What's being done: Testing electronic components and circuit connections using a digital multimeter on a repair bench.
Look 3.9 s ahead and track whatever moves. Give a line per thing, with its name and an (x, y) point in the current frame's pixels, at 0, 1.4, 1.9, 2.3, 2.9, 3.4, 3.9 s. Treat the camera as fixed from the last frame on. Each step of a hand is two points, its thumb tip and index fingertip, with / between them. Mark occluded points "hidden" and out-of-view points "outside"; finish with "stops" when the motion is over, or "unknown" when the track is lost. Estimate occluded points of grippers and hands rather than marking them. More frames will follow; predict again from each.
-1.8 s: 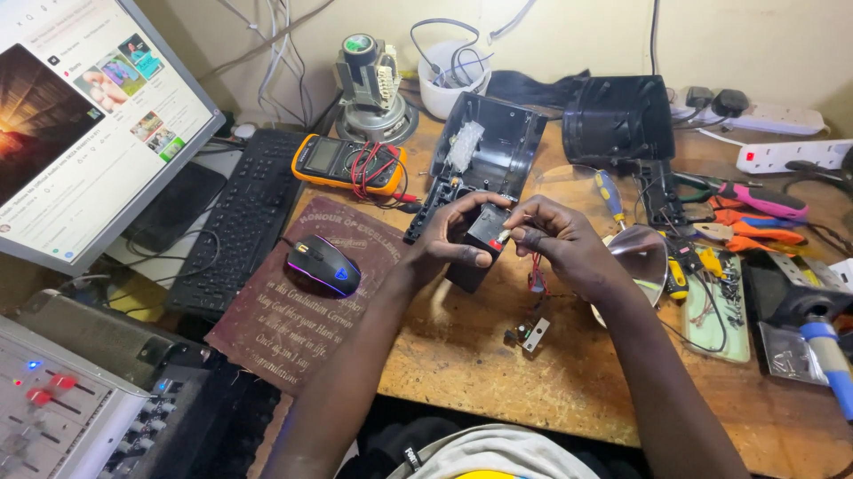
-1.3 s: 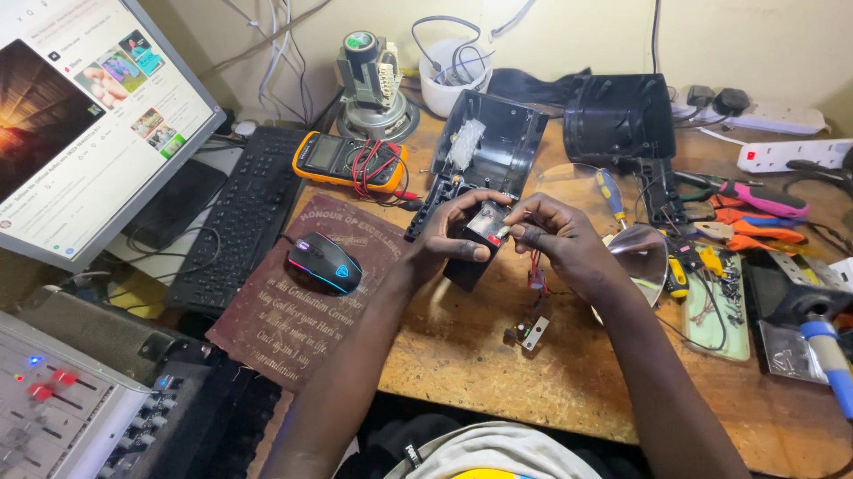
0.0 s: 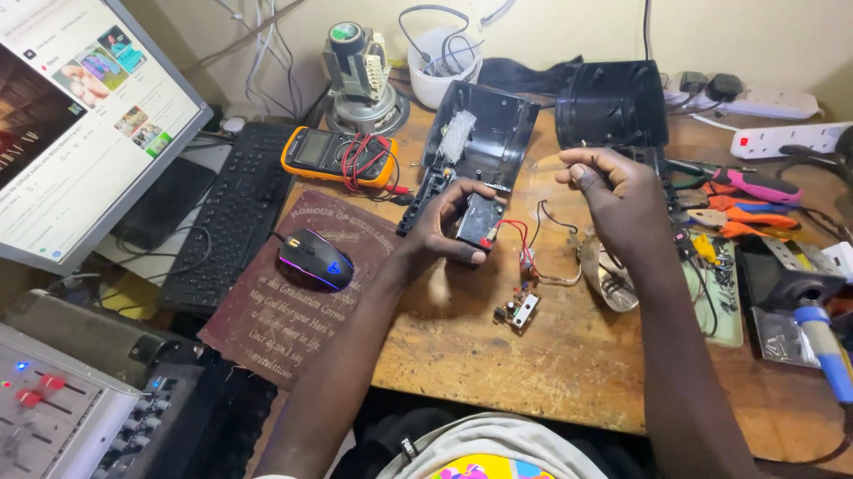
black rechargeable battery: (477, 224) (493, 230) (495, 229) (494, 229) (495, 229) (483, 216) (489, 200)
left hand: (483, 266)/(488, 195) (504, 254)/(495, 193) (507, 247)/(493, 193) (505, 246)/(492, 193) (523, 251)/(490, 198) (509, 252)/(481, 183) (541, 256)/(534, 246)
right hand: (577, 172)/(561, 161) (525, 211)/(522, 209) (523, 212)/(524, 213) (526, 212)/(525, 212) (517, 214)/(522, 212) (608, 174)/(597, 164) (666, 175)/(655, 167)

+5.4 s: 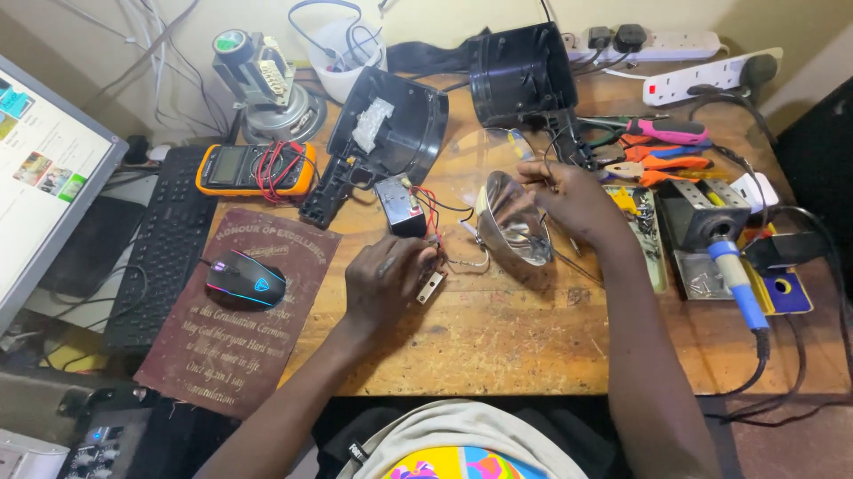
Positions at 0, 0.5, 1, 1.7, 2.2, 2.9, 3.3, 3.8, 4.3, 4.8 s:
small circuit board with switch and wires: (432, 273) (436, 267) (438, 261) stops
silver torch reflector: (513, 222) (517, 232) (511, 232) (529, 208) (527, 211) (524, 216) (524, 216) (524, 219) stops
left hand: (432, 252)/(426, 249) (436, 249)/(428, 249) (449, 244)/(439, 237) (443, 238)/(436, 229) (434, 238)/(430, 228) (432, 236)/(430, 228) (430, 236)/(428, 229) (438, 242)/(435, 231) (437, 244)/(434, 234) (429, 240)/(427, 233)
right hand: (538, 194)/(519, 170) (525, 195)/(516, 180) (529, 191)/(527, 179) (541, 171)/(543, 165) (543, 172)/(546, 166) (538, 174)/(541, 166) stops

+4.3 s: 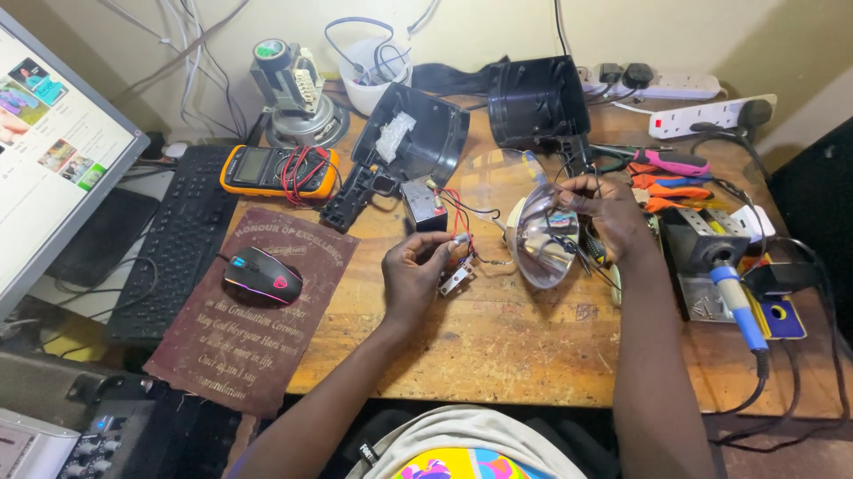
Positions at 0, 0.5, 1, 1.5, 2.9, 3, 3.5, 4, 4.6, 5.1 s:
silver torch reflector: (544, 236) (544, 236) (543, 236) (544, 233) (541, 235) (541, 236) (539, 239) (538, 239) (534, 235) (458, 260)
left hand: (466, 251)/(464, 241) (456, 247)/(454, 240) (456, 246)/(452, 238) (469, 248)/(460, 238) (468, 242)/(462, 234) (462, 241)/(456, 234) (462, 242)/(458, 235) (461, 242)/(455, 235) (451, 237)/(446, 239) (440, 206)/(418, 164)
right hand: (558, 197)/(559, 188) (557, 197)/(559, 189) (557, 195)/(555, 188) (564, 190)/(562, 182) (560, 191)/(561, 181) (561, 191)/(563, 181) (558, 194)/(558, 185) (557, 195)/(558, 186) (560, 184)/(580, 155) (461, 156)/(453, 151)

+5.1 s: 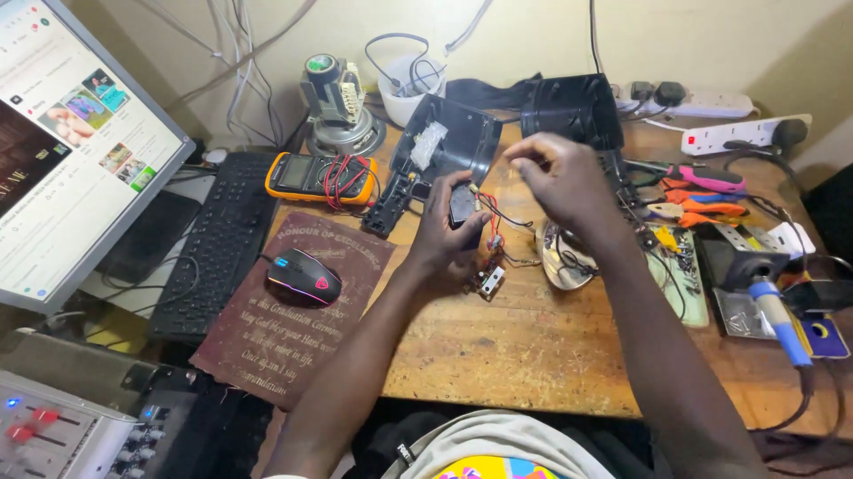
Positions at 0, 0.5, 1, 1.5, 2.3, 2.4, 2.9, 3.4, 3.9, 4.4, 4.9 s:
black rechargeable battery: (462, 206) (461, 210) (460, 210) (460, 222) (466, 228) stops
orange digital multimeter: (321, 178) (321, 178) (321, 178) (321, 178) (321, 178) (321, 178) (325, 180) (354, 115) (437, 146) (405, 125) (380, 118)
red test lead: (346, 180) (346, 180) (346, 180) (346, 180) (346, 180) (346, 180) (346, 180) (376, 161) (456, 195) (438, 162) (450, 157)
black test lead: hidden hidden hidden hidden hidden hidden hidden hidden (424, 265) (415, 257) (445, 210)
left hand: (489, 215)/(468, 175) (491, 236)/(462, 184) (489, 238)/(463, 184) (472, 247)/(465, 187) (478, 256)/(481, 189) (470, 240)/(473, 181) (299, 182)/(283, 182) (340, 81)/(297, 49) (437, 141)/(429, 123) (393, 127)/(365, 99) (357, 115)/(351, 103)
right hand: (514, 168)/(505, 163) (486, 193)/(498, 205) (519, 190)/(526, 168) (481, 208)/(475, 215) (542, 179)/(538, 167) (542, 173)/(542, 157) (460, 169)/(460, 139) (434, 141)/(440, 107) (472, 151)/(464, 135) (437, 169)/(452, 133) (467, 161)/(466, 139)

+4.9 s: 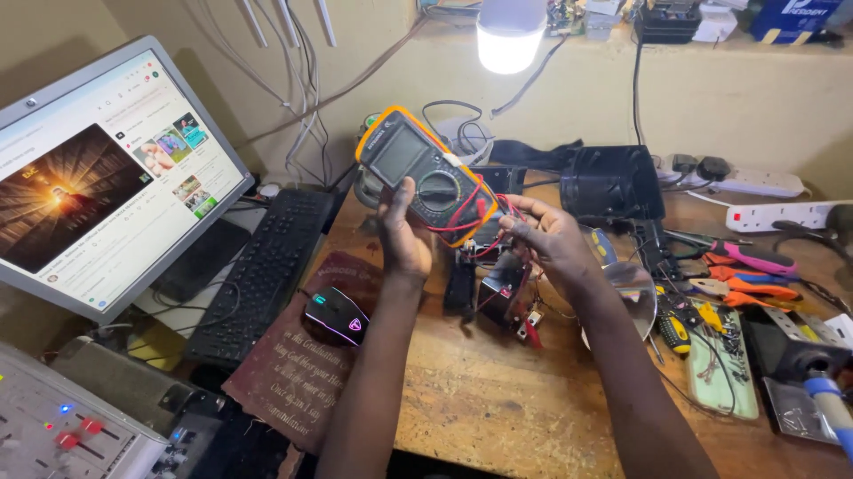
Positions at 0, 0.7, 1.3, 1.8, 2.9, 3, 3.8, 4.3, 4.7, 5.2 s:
orange digital multimeter: (426, 177) (387, 203) (436, 216) (428, 207) (456, 219) (457, 220) (457, 224) (462, 231) stops
red test lead: (488, 216) (633, 232) (633, 250) (722, 164) (556, 229) stops
black test lead: (480, 266) (626, 210) (641, 247) (701, 173) hidden hidden hidden hidden hidden hidden
left hand: (407, 174)/(401, 162) (369, 195)/(354, 179) (433, 204)/(419, 182) (421, 199)/(407, 174) (437, 218)/(430, 187) (441, 221)/(432, 186) (438, 223)/(432, 191) (448, 233)/(442, 193) (447, 236)/(441, 195) (453, 242)/(442, 192)
right hand: (504, 223)/(505, 201) (753, 176)/(765, 167) (673, 215)/(672, 205) outside/(831, 98) (487, 247)/(497, 216) (482, 248)/(496, 215) (479, 220)/(475, 219) (483, 229)/(481, 232) (492, 222)/(488, 240) (488, 228)/(481, 230)

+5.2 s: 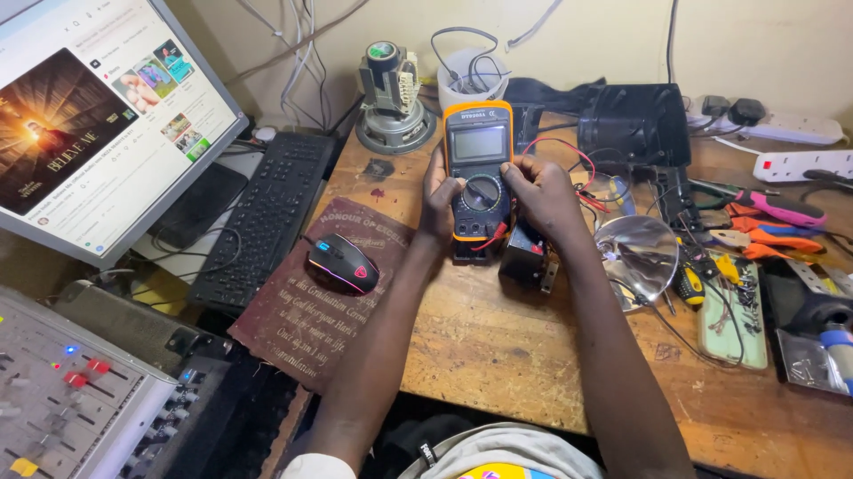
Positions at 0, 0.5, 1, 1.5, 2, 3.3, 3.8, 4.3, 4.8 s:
orange digital multimeter: (478, 172) (478, 170) (476, 170) (486, 179) (493, 188) (496, 177) stops
red test lead: (580, 173) (580, 173) (580, 173) (576, 139) (575, 152) (553, 202) (579, 197) (564, 220) (566, 219)
black test lead: hidden hidden hidden hidden (565, 159) (532, 233) (513, 243) (517, 231) (517, 231)
left hand: (468, 184)/(457, 128) (474, 176)/(457, 125) (464, 185)/(452, 135) (470, 183)/(459, 130) (500, 166)/(499, 135) (532, 238)/(541, 220) (523, 230)/(520, 224) (521, 240)/(502, 231) (523, 244)/(507, 233)
right hand: (505, 170)/(497, 172) (506, 165)/(494, 164) (510, 170)/(498, 160) (563, 146)/(545, 129) (674, 12)/outside (557, 206)/(588, 148) (574, 201)/(628, 148) (563, 222)/(605, 177) (570, 219)/(590, 181)

